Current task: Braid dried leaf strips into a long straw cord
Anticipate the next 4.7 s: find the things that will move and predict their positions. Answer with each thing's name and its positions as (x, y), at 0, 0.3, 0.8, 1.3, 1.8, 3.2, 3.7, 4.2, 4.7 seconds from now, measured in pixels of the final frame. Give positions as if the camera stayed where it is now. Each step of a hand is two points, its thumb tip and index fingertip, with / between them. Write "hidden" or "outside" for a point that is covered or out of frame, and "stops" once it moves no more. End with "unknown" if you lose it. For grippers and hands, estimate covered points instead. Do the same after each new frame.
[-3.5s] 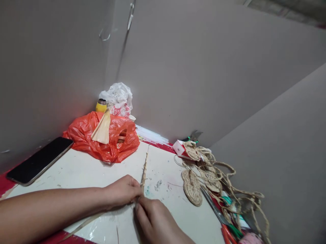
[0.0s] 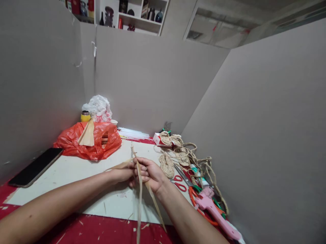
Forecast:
braided straw cord: (134, 158) (130, 164) (129, 172) stops
left hand: (142, 167)/(143, 170) (125, 156)/(126, 165) (132, 176)/(127, 183) (132, 175)/(127, 182) (130, 178)/(127, 184) (133, 178)/(129, 186) (127, 179)/(124, 187) (129, 214)/(125, 222) (129, 175)/(128, 184)
right hand: (135, 158)/(138, 161) (129, 167)/(133, 171) (127, 177)/(129, 184) (129, 179)/(129, 188) (132, 180)/(136, 189) (128, 175)/(131, 188) (129, 175)/(131, 186) stops

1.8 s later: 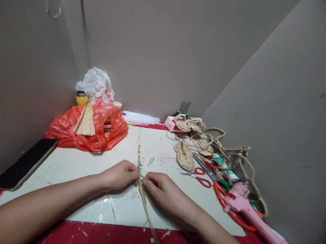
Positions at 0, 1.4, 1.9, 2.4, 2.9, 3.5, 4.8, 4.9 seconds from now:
left hand: (140, 177)/(137, 185) (146, 181)/(141, 189) (137, 179)/(134, 188) (144, 232)/(138, 241) (139, 175)/(139, 187) (140, 180)/(138, 193) (141, 181)/(139, 186) (141, 180)/(139, 184)
right hand: (143, 180)/(149, 192) (138, 174)/(143, 190) (140, 175)/(143, 188) (140, 178)/(140, 186) (140, 176)/(141, 188) (137, 179)/(138, 190) (135, 193)/(146, 213) (148, 172)/(151, 187)

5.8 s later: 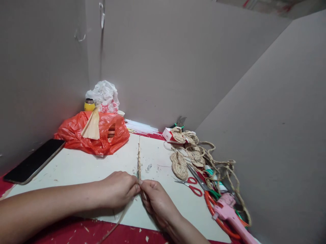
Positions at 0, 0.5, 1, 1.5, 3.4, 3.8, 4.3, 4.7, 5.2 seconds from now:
braided straw cord: (139, 174) (139, 175) (139, 174) (139, 174) (129, 156) (136, 169) (135, 165) (135, 172) (134, 165)
wide dried corn husk: (92, 126) (92, 126) (92, 126) (92, 126) (141, 190) (140, 208) (138, 195) (164, 202) (141, 205)
left hand: (137, 186)/(134, 194) (140, 207)/(137, 220) (140, 180)/(137, 193) (143, 180)/(137, 191) (144, 175)/(149, 180) (142, 184)/(139, 189) (138, 182)/(140, 187) (142, 178)/(141, 187) (142, 176)/(139, 181)
right hand: (138, 179)/(142, 193) (140, 181)/(140, 191) (140, 184)/(140, 194) (141, 184)/(141, 198) (131, 169)/(134, 162) (143, 190)/(147, 188) (131, 195)/(134, 190) (147, 180)/(152, 180) (143, 185)/(141, 183)

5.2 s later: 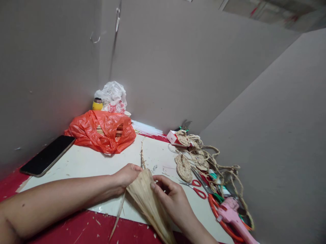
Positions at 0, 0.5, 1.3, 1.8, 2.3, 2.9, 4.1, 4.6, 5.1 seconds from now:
braided straw cord: (143, 164) (144, 170) (140, 166) (143, 167) (140, 158) (141, 162) (141, 167) (141, 166) (145, 171)
wide dried corn husk: (149, 203) (137, 149) (103, 139) (119, 142) (152, 188) (146, 206) (169, 211) (143, 210) (127, 139)
left hand: (152, 175)/(148, 180) (150, 175)/(150, 178) (144, 181)/(142, 181) (148, 179)/(144, 182) (149, 172)/(146, 176) (144, 170)/(143, 174) (144, 169)/(141, 175) (144, 172)/(143, 177) (149, 178)/(149, 184)
right hand: (152, 183)/(150, 182) (147, 129)/(148, 130) (115, 127)/(116, 126) (133, 127)/(135, 129) (155, 166)/(158, 166) (146, 184)/(149, 190) (264, 175)/(265, 191) (150, 222)/(151, 224) (123, 126)/(125, 135)

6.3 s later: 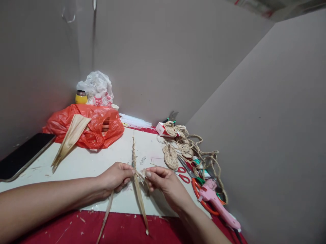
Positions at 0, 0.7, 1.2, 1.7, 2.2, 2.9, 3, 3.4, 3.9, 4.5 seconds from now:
thin dried husk strip: (144, 177) (144, 182) (152, 196) (162, 203) hidden hidden hidden hidden hidden hidden
left hand: (138, 170)/(131, 179) (138, 169)/(129, 181) (139, 169)/(132, 179) (138, 173)/(136, 181) (140, 172)/(137, 186) (140, 171)/(135, 179) (140, 171)/(135, 178) (138, 174)/(134, 171) (131, 175)/(135, 182) (134, 183)/(136, 183)
right hand: (145, 173)/(143, 175) (141, 174)/(141, 179) (145, 168)/(141, 168) (138, 180)/(144, 188) (130, 173)/(131, 190) (145, 169)/(141, 166) (138, 168)/(134, 176) (134, 171)/(137, 183) (134, 176)/(134, 182) (133, 175)/(139, 185)

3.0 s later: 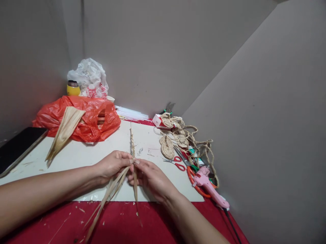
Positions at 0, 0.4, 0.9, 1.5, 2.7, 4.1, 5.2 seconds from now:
braided straw cord: (133, 153) (132, 154) (132, 157) (134, 157) (132, 161) (134, 159) (134, 162)
left hand: (138, 162)/(133, 169) (136, 165)/(132, 162) (129, 166)/(133, 173) (132, 174)/(134, 174) (134, 169)/(129, 176) (140, 170)/(135, 176) (124, 222)/(116, 227)
right hand: (136, 159)/(131, 167) (132, 162)/(135, 174) (132, 167)/(132, 173) (131, 166)/(137, 175) (133, 173)/(138, 182) (134, 167)/(138, 180) (133, 169)/(132, 178)

